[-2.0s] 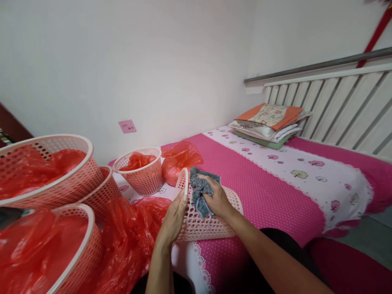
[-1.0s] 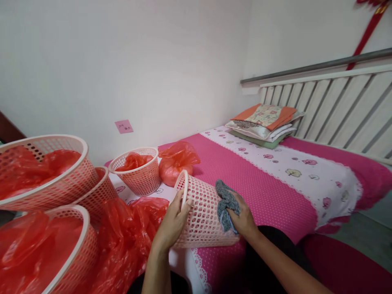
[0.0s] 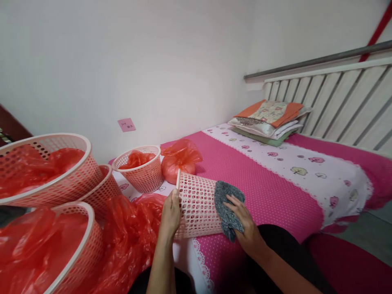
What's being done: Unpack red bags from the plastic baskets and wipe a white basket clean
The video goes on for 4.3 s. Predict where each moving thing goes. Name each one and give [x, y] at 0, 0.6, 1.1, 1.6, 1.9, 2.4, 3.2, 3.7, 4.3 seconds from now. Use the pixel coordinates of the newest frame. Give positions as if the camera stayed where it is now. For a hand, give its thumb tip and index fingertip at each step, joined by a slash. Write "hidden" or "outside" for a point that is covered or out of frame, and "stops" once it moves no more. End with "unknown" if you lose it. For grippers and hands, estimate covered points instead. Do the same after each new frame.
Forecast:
pale pink perforated plastic basket: [203, 206] [210, 204] [215, 205] [212, 206] [212, 205] [214, 205] [210, 211] [214, 212] [210, 213]
gray speckled cleaning cloth: [228, 207] [208, 209] [205, 195] [207, 182] [220, 182] [240, 196] [229, 214] [201, 198] [220, 187]
left hand: [178, 187]/[185, 196] [184, 189]/[191, 197] [191, 190]/[199, 195] [195, 193]/[198, 201] [195, 194]/[198, 201] [196, 194]/[198, 197] [180, 189]/[183, 204] [182, 189]/[186, 204] [191, 195]/[186, 202]
right hand: [229, 223]/[223, 203] [206, 234]/[197, 212] [201, 211]/[196, 188] [210, 182]/[200, 170] [219, 178]/[212, 172] [242, 193]/[235, 188] [227, 234]/[219, 209] [201, 213]/[190, 190] [220, 185]/[213, 182]

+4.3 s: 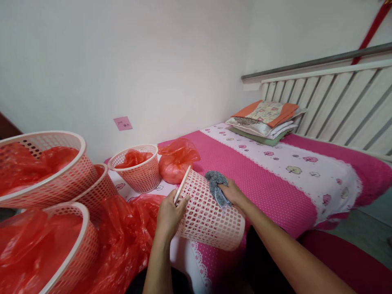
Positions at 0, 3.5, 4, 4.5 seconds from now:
pale pink perforated plastic basket: [208, 212] [198, 195] stops
gray speckled cleaning cloth: [217, 186] [235, 252] stops
right hand: [217, 184]/[211, 182] [233, 242]/[224, 239] [232, 242]/[226, 240] [232, 244]/[228, 242]

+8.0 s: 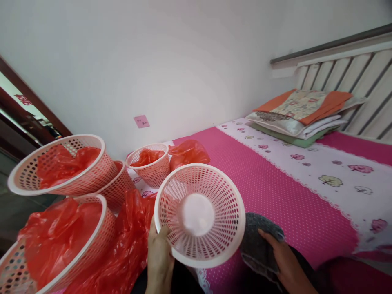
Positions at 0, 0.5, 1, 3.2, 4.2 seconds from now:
pale pink perforated plastic basket: [200, 215] [212, 238] [207, 233] [214, 240] [215, 241]
gray speckled cleaning cloth: [260, 242] [273, 220] [274, 213] hidden [190, 213]
left hand: [173, 226]/[163, 206] [176, 231]/[169, 207] [176, 215]/[168, 195] [176, 214]/[176, 198] [176, 215]/[176, 199]
right hand: [256, 231]/[253, 225] [273, 211]/[270, 206] [270, 213]/[270, 205] unknown

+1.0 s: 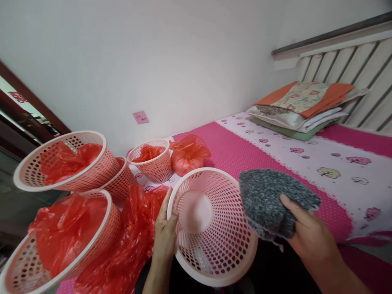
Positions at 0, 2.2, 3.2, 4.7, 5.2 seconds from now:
pale pink perforated plastic basket: [209, 223] [215, 230] [216, 230] [214, 226] [212, 226]
gray speckled cleaning cloth: [274, 203] hidden [192, 206] hidden [195, 226]
left hand: [179, 207]/[170, 188] [179, 207]/[178, 191] [179, 207]/[179, 192] [180, 204]/[178, 189] [176, 204]/[175, 189]

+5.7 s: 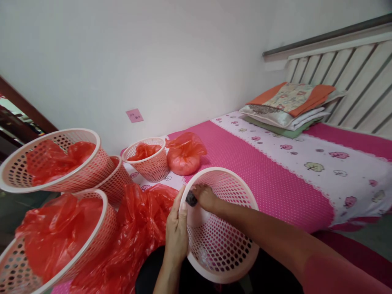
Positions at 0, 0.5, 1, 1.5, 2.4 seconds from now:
gray speckled cleaning cloth: [192, 198] [194, 216] [198, 222] [203, 229] [206, 249]
right hand: [196, 194]/[193, 193] [191, 218]/[192, 213] unknown

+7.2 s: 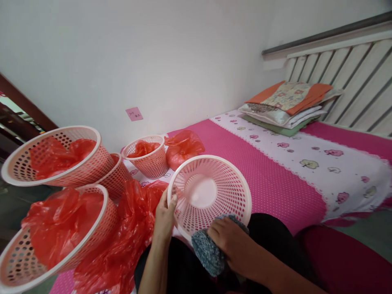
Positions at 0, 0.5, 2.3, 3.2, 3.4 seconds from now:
gray speckled cleaning cloth: [212, 247] [200, 244] [191, 210] [196, 232] [203, 244]
left hand: [177, 193]/[174, 184] [174, 208]/[167, 194] [180, 208]/[172, 192] stops
right hand: [225, 252]/[212, 245] [207, 244]/[201, 238] [196, 215]/[193, 214] [207, 241]/[197, 234] [210, 253]/[202, 246]

